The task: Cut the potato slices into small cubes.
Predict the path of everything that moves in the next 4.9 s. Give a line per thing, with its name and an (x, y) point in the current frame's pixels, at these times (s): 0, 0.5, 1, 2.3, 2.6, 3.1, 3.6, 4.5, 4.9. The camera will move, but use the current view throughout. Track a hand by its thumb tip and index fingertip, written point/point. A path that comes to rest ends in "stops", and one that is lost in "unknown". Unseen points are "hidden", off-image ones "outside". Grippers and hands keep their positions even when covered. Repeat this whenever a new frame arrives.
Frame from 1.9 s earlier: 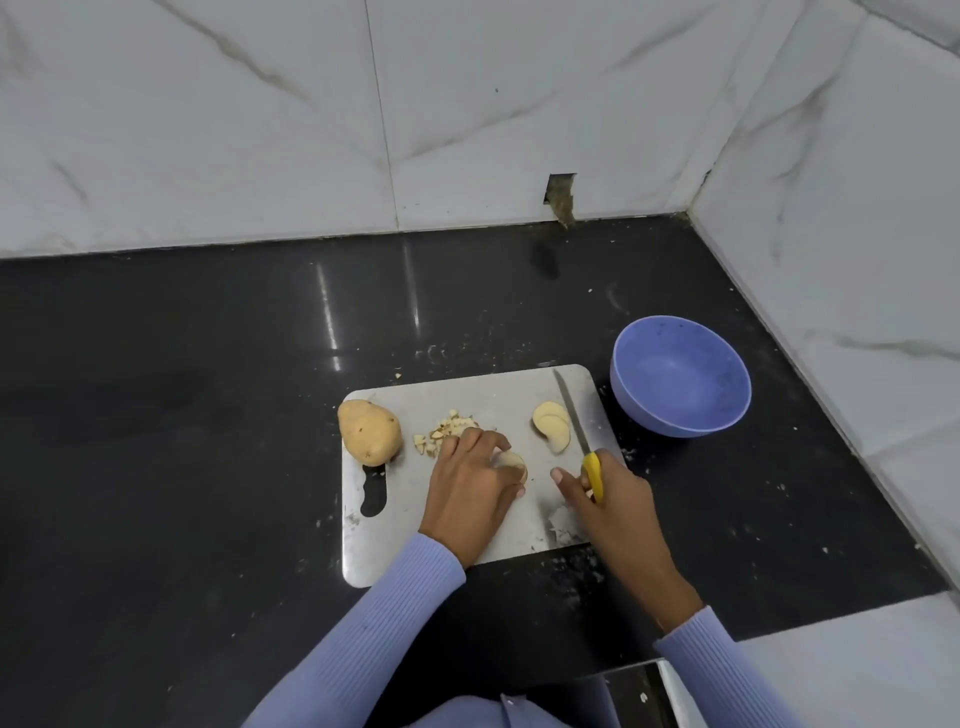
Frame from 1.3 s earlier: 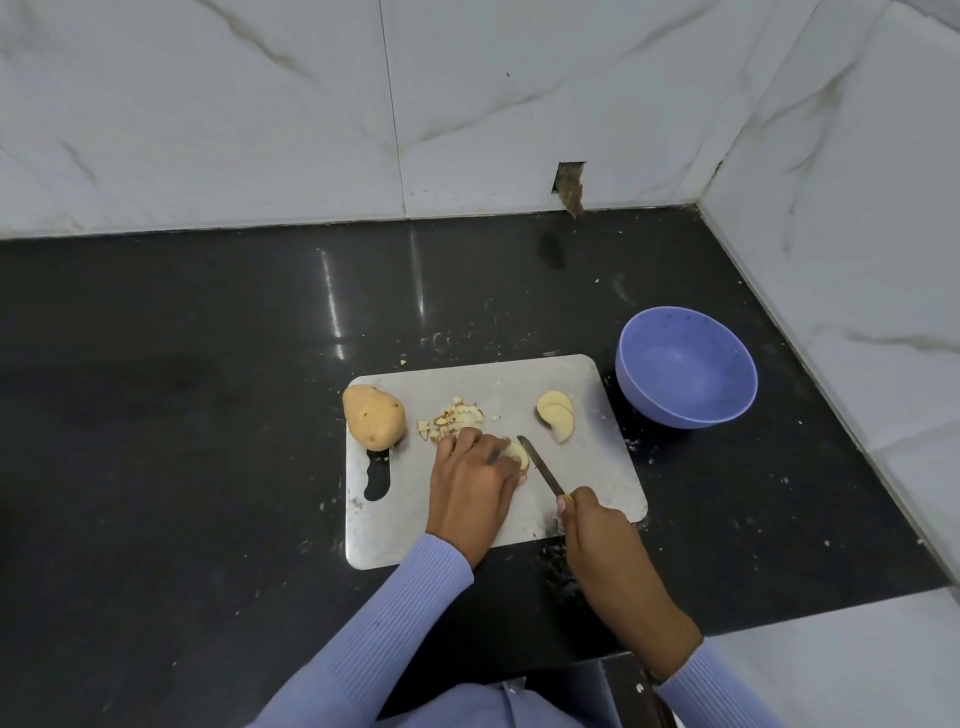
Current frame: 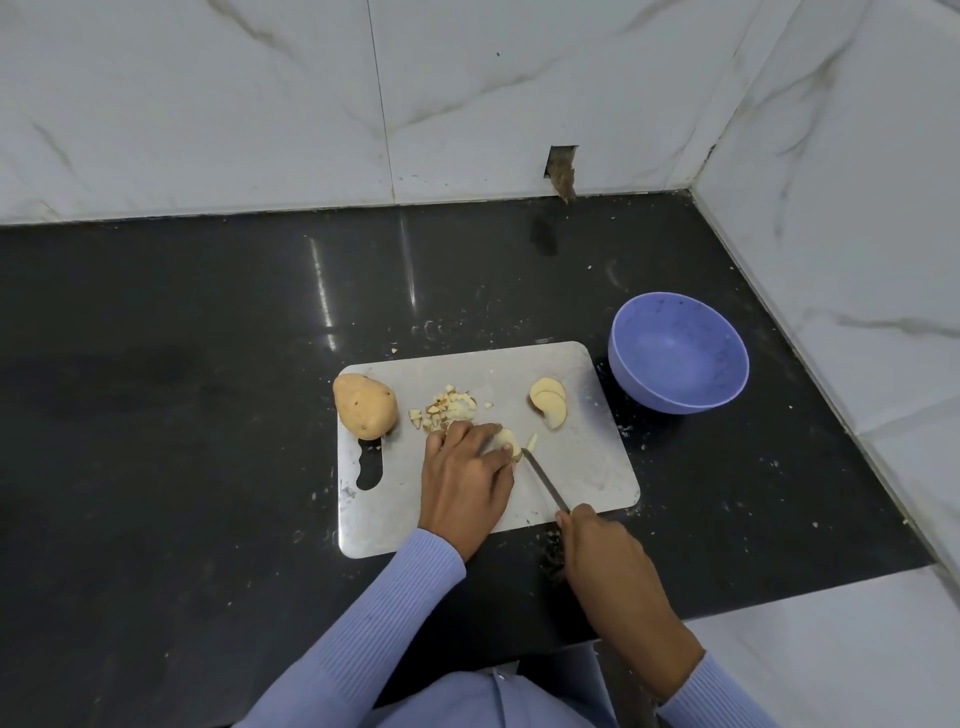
yellow-handled knife: (561, 504) (537, 474) (555, 495) (527, 473) (546, 501) (548, 491) (543, 492) (546, 486) (532, 483)
right hand: (555, 505)/(566, 530) (531, 473)/(540, 490) (554, 496)/(563, 522) (523, 474)/(532, 493) (539, 506)/(549, 516) (544, 495)/(554, 524) (538, 494)/(547, 522) (543, 489)/(553, 515) (527, 482)/(538, 498)

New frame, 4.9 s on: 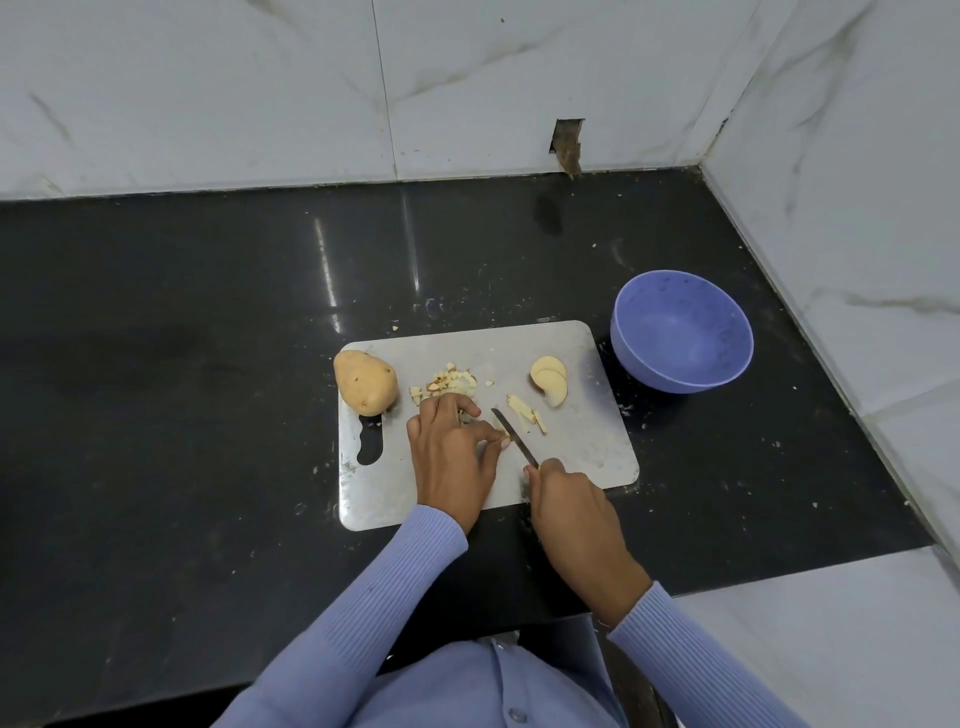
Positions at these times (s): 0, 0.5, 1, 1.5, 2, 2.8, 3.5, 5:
yellow-handled knife: (531, 459) (554, 487) (583, 427) (546, 381) (528, 394) (549, 434) (555, 472) (555, 456)
left hand: (500, 443)/(497, 440) (498, 443)/(497, 438) (499, 428)/(517, 385) (516, 424)/(509, 403) (503, 417)/(505, 406) (508, 427)/(508, 430) (505, 432)/(508, 436) (503, 432)/(503, 426)
right hand: (526, 458)/(536, 475) (550, 491)/(563, 502) (556, 448)/(589, 473) (547, 405)/(557, 407) (524, 416)/(537, 408) (547, 438)/(552, 460) (550, 477)/(559, 491) (553, 459)/(561, 479)

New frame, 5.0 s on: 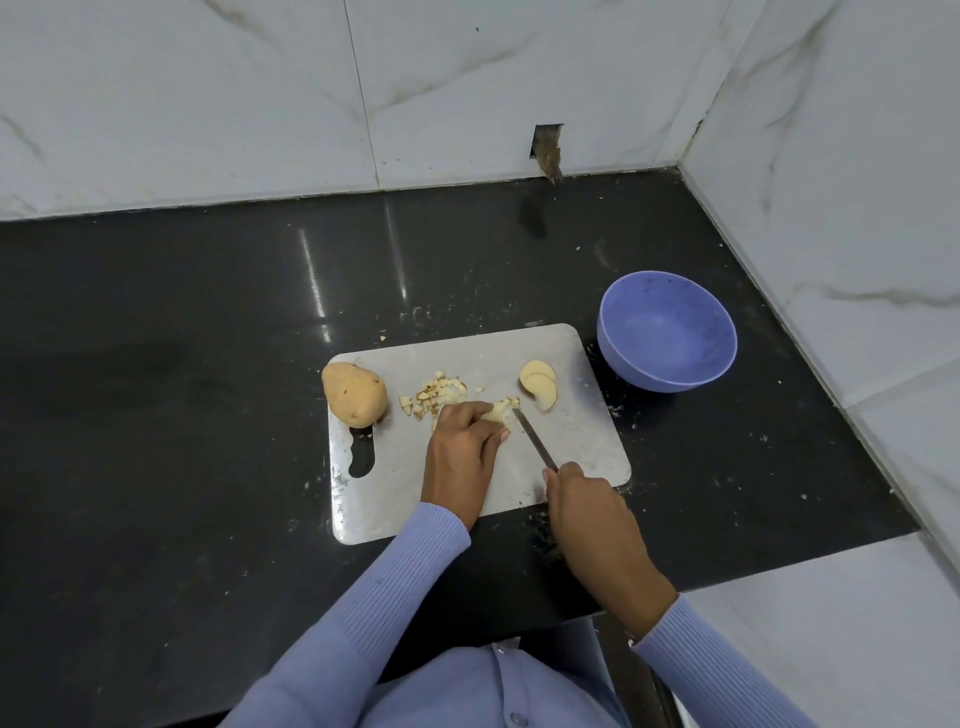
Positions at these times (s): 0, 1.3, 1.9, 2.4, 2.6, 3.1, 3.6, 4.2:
yellow-handled knife: (547, 461) (518, 451) (539, 477) (565, 438) (517, 388) (499, 347) (487, 352) (591, 350)
pale potato slice: (501, 410) (502, 414) (505, 413) (505, 415) (505, 415) (467, 408) hidden hidden
left hand: (495, 438)/(495, 432) (488, 440)/(486, 436) (486, 431)/(487, 432) (474, 419)/(482, 412) (458, 410)/(471, 393) (433, 408)/(443, 389) (441, 414)/(451, 395) (542, 399)/(520, 363)
right hand: (546, 463)/(554, 484) (515, 450)/(526, 464) (535, 482)/(544, 491) (548, 454)/(580, 481) (501, 437)/(522, 413) (500, 387)/(502, 392) (484, 392)/(487, 392) (576, 385)/(578, 392)

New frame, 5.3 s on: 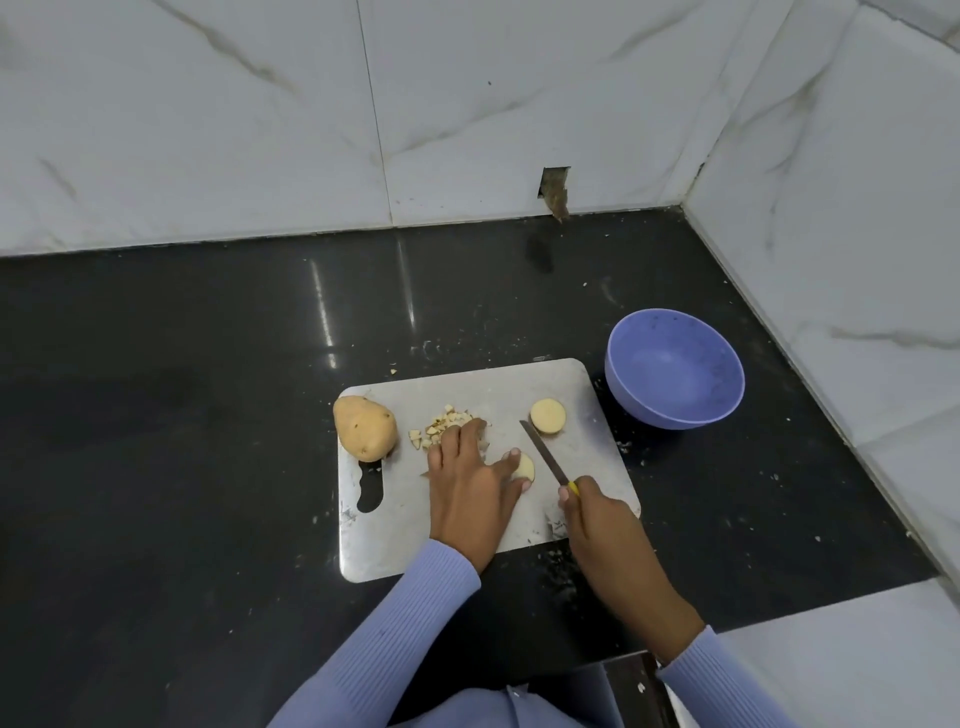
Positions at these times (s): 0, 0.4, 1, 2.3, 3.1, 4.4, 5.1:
yellow-handled knife: (559, 474) (557, 498) (573, 511) (545, 493) (564, 509) (593, 527) (586, 491)
left hand: (517, 489)/(510, 467) (520, 490)/(511, 472) (519, 474)/(513, 468) (521, 472)/(515, 468) (518, 468)/(514, 469) (514, 472)/(526, 450) (530, 460)/(517, 465)
right hand: (557, 481)/(563, 504) (553, 501)/(561, 515) (568, 513)/(580, 538) (542, 495)/(552, 515) (560, 516)/(571, 542) (588, 532)/(600, 566) (582, 496)/(599, 536)

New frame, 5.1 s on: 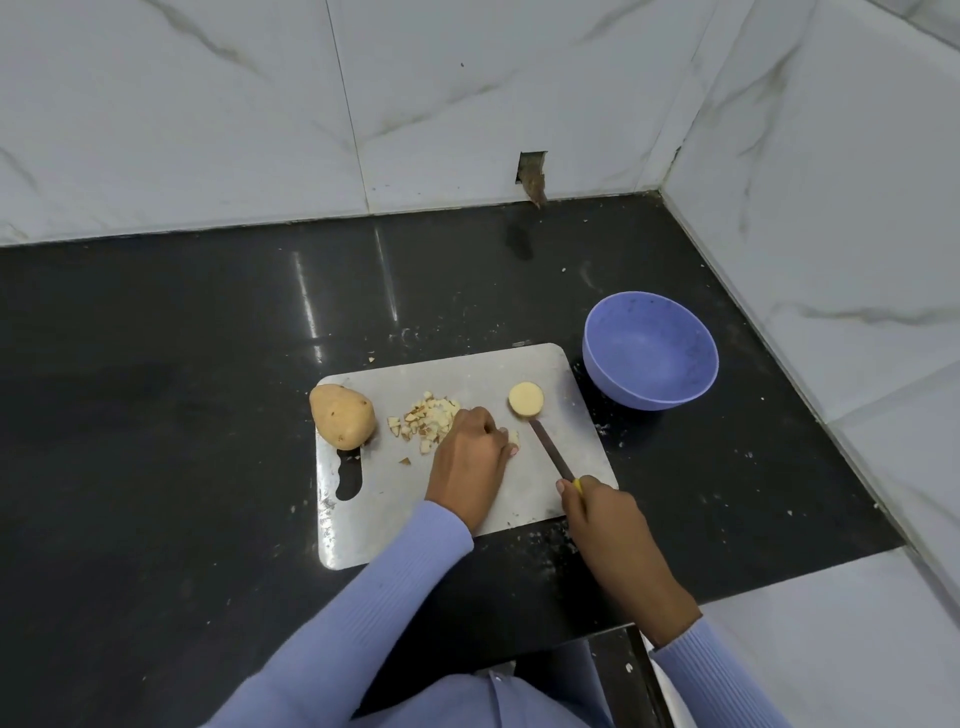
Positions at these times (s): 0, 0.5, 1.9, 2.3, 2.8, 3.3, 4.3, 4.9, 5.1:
yellow-handled knife: (564, 471) (544, 465) (550, 505) (533, 467) (538, 501) (524, 469) (536, 423) (502, 365) (538, 386)
half-moon potato slice: (511, 440) (508, 441) (506, 441) (502, 441) (503, 438) (502, 441) (503, 441) (472, 436) hidden
left hand: (509, 443)/(496, 448) (498, 455)/(501, 456) (497, 446)/(504, 441) (494, 451)/(492, 439) (492, 449)/(491, 448) (482, 451)/(470, 434) (448, 425)/(459, 410) (430, 420)/(440, 405) (433, 423)/(448, 411)
right hand: (560, 477)/(576, 515) (539, 468)/(552, 505) (546, 506)/(555, 525) (529, 469)/(540, 496) (536, 503)/(545, 520) (518, 469)/(529, 495) (514, 462)/(542, 457) (506, 406)/(499, 407) (524, 446)/(530, 431)

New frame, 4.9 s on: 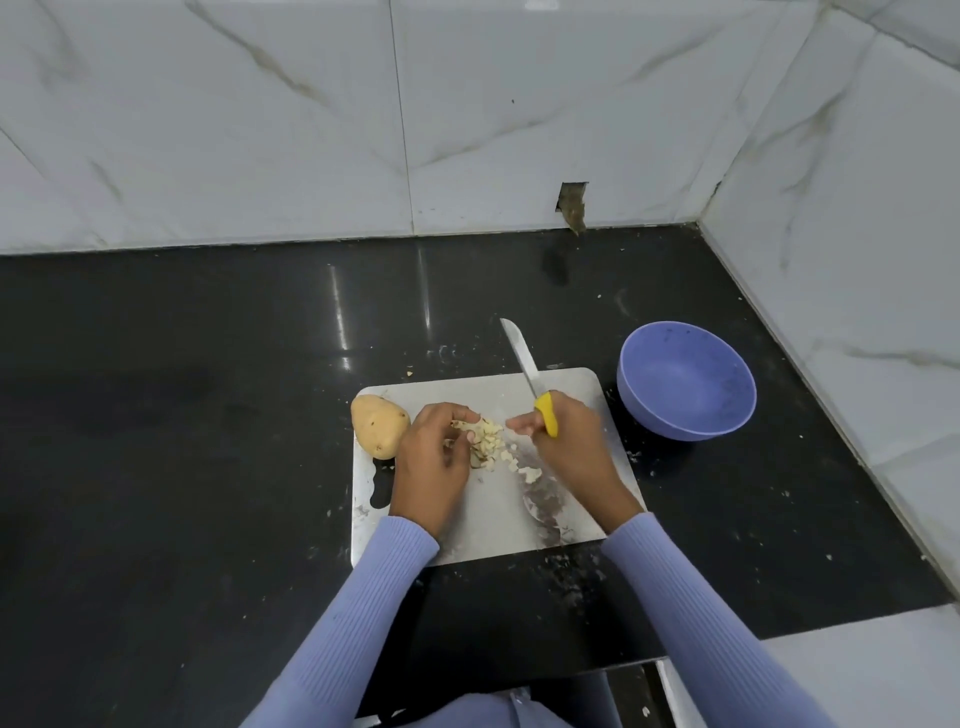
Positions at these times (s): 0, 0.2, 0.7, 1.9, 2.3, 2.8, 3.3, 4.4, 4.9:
yellow-handled knife: (537, 386) (571, 408) (543, 382) (599, 399) (597, 404) (604, 426) (590, 425) (595, 526) (573, 494)
round potato slice: (557, 420) (557, 420) hidden (557, 428) (551, 428) (540, 473) (544, 475) (541, 463) (541, 463)
left hand: (464, 435)/(475, 421) (467, 439)/(482, 427) (475, 436)/(488, 422) (552, 425)/(549, 421) (539, 418)/(538, 423) (540, 447)/(533, 440) (543, 495)/(536, 474) stops
right hand: (538, 426)/(532, 427) (554, 468)/(561, 452) (540, 423)/(534, 423) (561, 432)/(575, 425) (565, 435)/(579, 434) (580, 453)/(596, 466) (564, 447)/(584, 465) (592, 525)/(600, 551) (571, 492)/(577, 515)

